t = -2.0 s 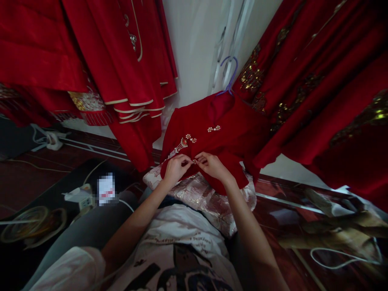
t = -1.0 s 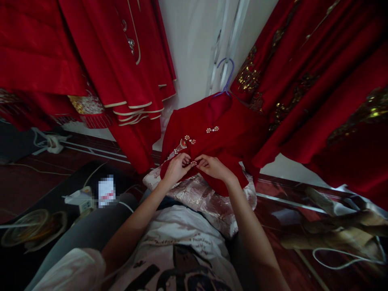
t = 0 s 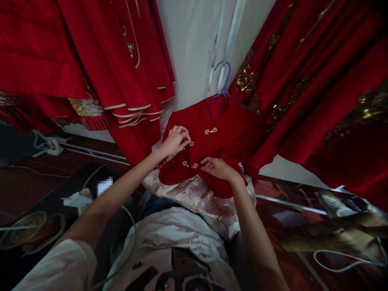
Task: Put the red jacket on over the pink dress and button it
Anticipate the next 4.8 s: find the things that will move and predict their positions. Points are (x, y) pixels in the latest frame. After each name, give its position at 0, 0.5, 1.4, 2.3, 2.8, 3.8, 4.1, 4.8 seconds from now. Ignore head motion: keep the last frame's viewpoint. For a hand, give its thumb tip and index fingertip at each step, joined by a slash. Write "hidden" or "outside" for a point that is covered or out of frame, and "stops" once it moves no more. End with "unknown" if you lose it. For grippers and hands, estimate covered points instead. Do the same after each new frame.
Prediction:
red jacket with flower clasps: (208, 145) (209, 145) (210, 145) (209, 145) (215, 116) (216, 116) (253, 153) (163, 157)
pink brocade dress: (199, 200) (199, 200) (199, 200) (199, 200) (199, 200) (199, 200) (199, 200) (203, 176)
left hand: (190, 142)/(190, 142) (189, 144)/(190, 143) (214, 132)/(214, 130) (210, 130)/(213, 125) (170, 117)/(173, 108) (179, 111)/(178, 114) unknown
right hand: (203, 168)/(201, 165) (204, 168)/(202, 165) (209, 167)/(207, 164) (215, 117)/(217, 112) (239, 120)/(260, 117) (257, 118)/(261, 126) (273, 116)/(272, 131) (227, 159)/(222, 160)

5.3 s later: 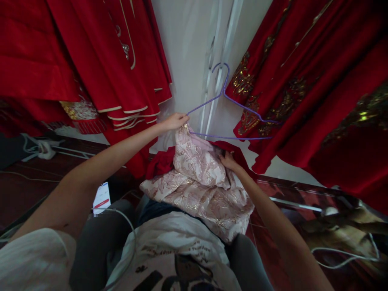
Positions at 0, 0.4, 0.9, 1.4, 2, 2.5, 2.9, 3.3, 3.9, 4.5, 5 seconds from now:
left hand: (188, 118)/(182, 123) (184, 117)/(178, 123) (184, 116)/(178, 121) (182, 114)/(176, 119) (181, 114)/(178, 120) (176, 116)/(176, 121) (167, 131)/(164, 136) (174, 137)/(179, 135) (183, 126)/(188, 131) (186, 129)/(190, 136) (189, 133)/(188, 136)

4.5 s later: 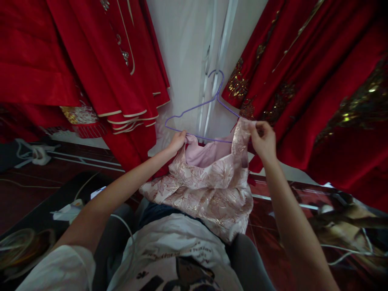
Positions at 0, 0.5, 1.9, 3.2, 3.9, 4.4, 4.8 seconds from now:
red jacket with flower clasps: (161, 171) (161, 171) (161, 164) (188, 146) (179, 140) (176, 138) (182, 138)
pink brocade dress: (205, 187) (204, 186) (206, 181) (212, 183) (209, 185) stops
left hand: (185, 131)/(189, 138) (188, 136)/(187, 138) (170, 152)/(170, 148) (205, 113)/(201, 111) (192, 116)/(192, 118) (188, 113)/(187, 115) (190, 119)/(190, 120)
right hand: (251, 125)/(254, 125) (249, 121)/(250, 124) (246, 121)/(250, 130) (247, 116)/(249, 126) (215, 119)/(214, 116) (216, 121)/(214, 121) (226, 119)/(228, 115)

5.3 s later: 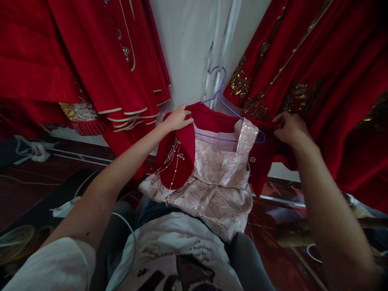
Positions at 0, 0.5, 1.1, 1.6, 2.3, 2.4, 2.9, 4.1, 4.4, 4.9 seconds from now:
red jacket with flower clasps: (203, 125) (208, 126) (210, 128) (211, 130) (211, 139) (211, 143) (210, 147) (210, 147) (210, 147) (208, 143)
left hand: (193, 120)/(190, 120) (195, 122)/(192, 124) (199, 124)/(196, 126) (199, 123)/(195, 126) (205, 137)/(205, 132) (208, 137)/(209, 133) (207, 139)/(208, 135) (213, 140)/(213, 140) (208, 139)/(212, 140) (206, 148)/(213, 150)
right hand: (278, 131)/(274, 123) (246, 130)/(247, 125) (256, 115)/(262, 116) (228, 124)/(235, 135) (220, 133)/(221, 133) (218, 133)/(219, 134) (213, 140)/(216, 134) (214, 137)/(215, 131) (208, 151)/(220, 130) (229, 155)/(232, 146)

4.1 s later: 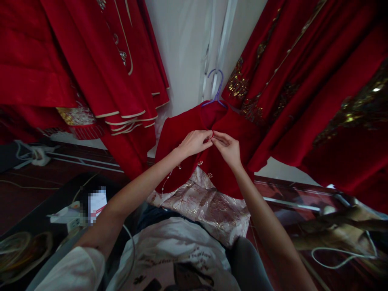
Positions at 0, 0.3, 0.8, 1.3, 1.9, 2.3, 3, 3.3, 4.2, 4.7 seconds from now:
left hand: (211, 142)/(211, 142) (206, 141)/(211, 141) (204, 150)/(211, 152) (195, 160)/(194, 158) (184, 151)/(179, 146) (184, 149)/(182, 144) (183, 147)/(184, 145) (177, 161)/(179, 157) (182, 172)/(182, 164) (180, 170)/(180, 166)
right hand: (212, 139)/(213, 132) (206, 153)/(218, 131) (228, 157)/(230, 147) (197, 160)/(199, 150) (197, 158)/(198, 149) (187, 145)/(188, 140) (190, 145)/(187, 141) (202, 158)/(199, 157) (203, 171)/(204, 166) (187, 172)/(188, 169)

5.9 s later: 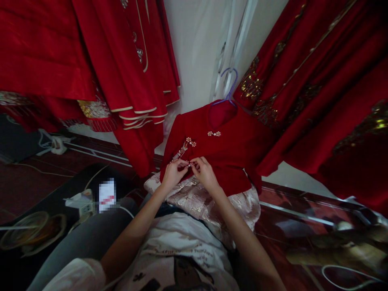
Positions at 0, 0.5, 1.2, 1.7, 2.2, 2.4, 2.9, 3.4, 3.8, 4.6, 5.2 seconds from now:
red jacket with flower clasps: (212, 147) (213, 147) (212, 148) (213, 148) (212, 149) (212, 148) (213, 149) (213, 150) (211, 149) (222, 127) (169, 162)
pink brocade dress: (204, 204) (204, 204) (204, 204) (204, 204) (204, 204) (204, 204) (204, 204) (204, 204) (204, 204) (204, 204) (212, 184)
left hand: (188, 168)/(189, 165) (188, 168)/(190, 164) (192, 168)/(190, 166) (199, 164)/(197, 166) (193, 145)/(195, 145) (195, 143)/(197, 143) (218, 137)/(217, 134) (218, 135)/(222, 136) (207, 130)/(212, 115) (187, 113)/(184, 119) (184, 111)/(180, 121)
right hand: (194, 165)/(191, 163) (213, 164)/(209, 159) (198, 168)/(194, 165) (196, 176)/(201, 168) (198, 174)/(202, 169) (198, 173)/(203, 169) (214, 182)/(217, 175) (227, 168)/(226, 161) (221, 133)/(218, 124) (262, 119)/(265, 133) (274, 131)/(274, 133)

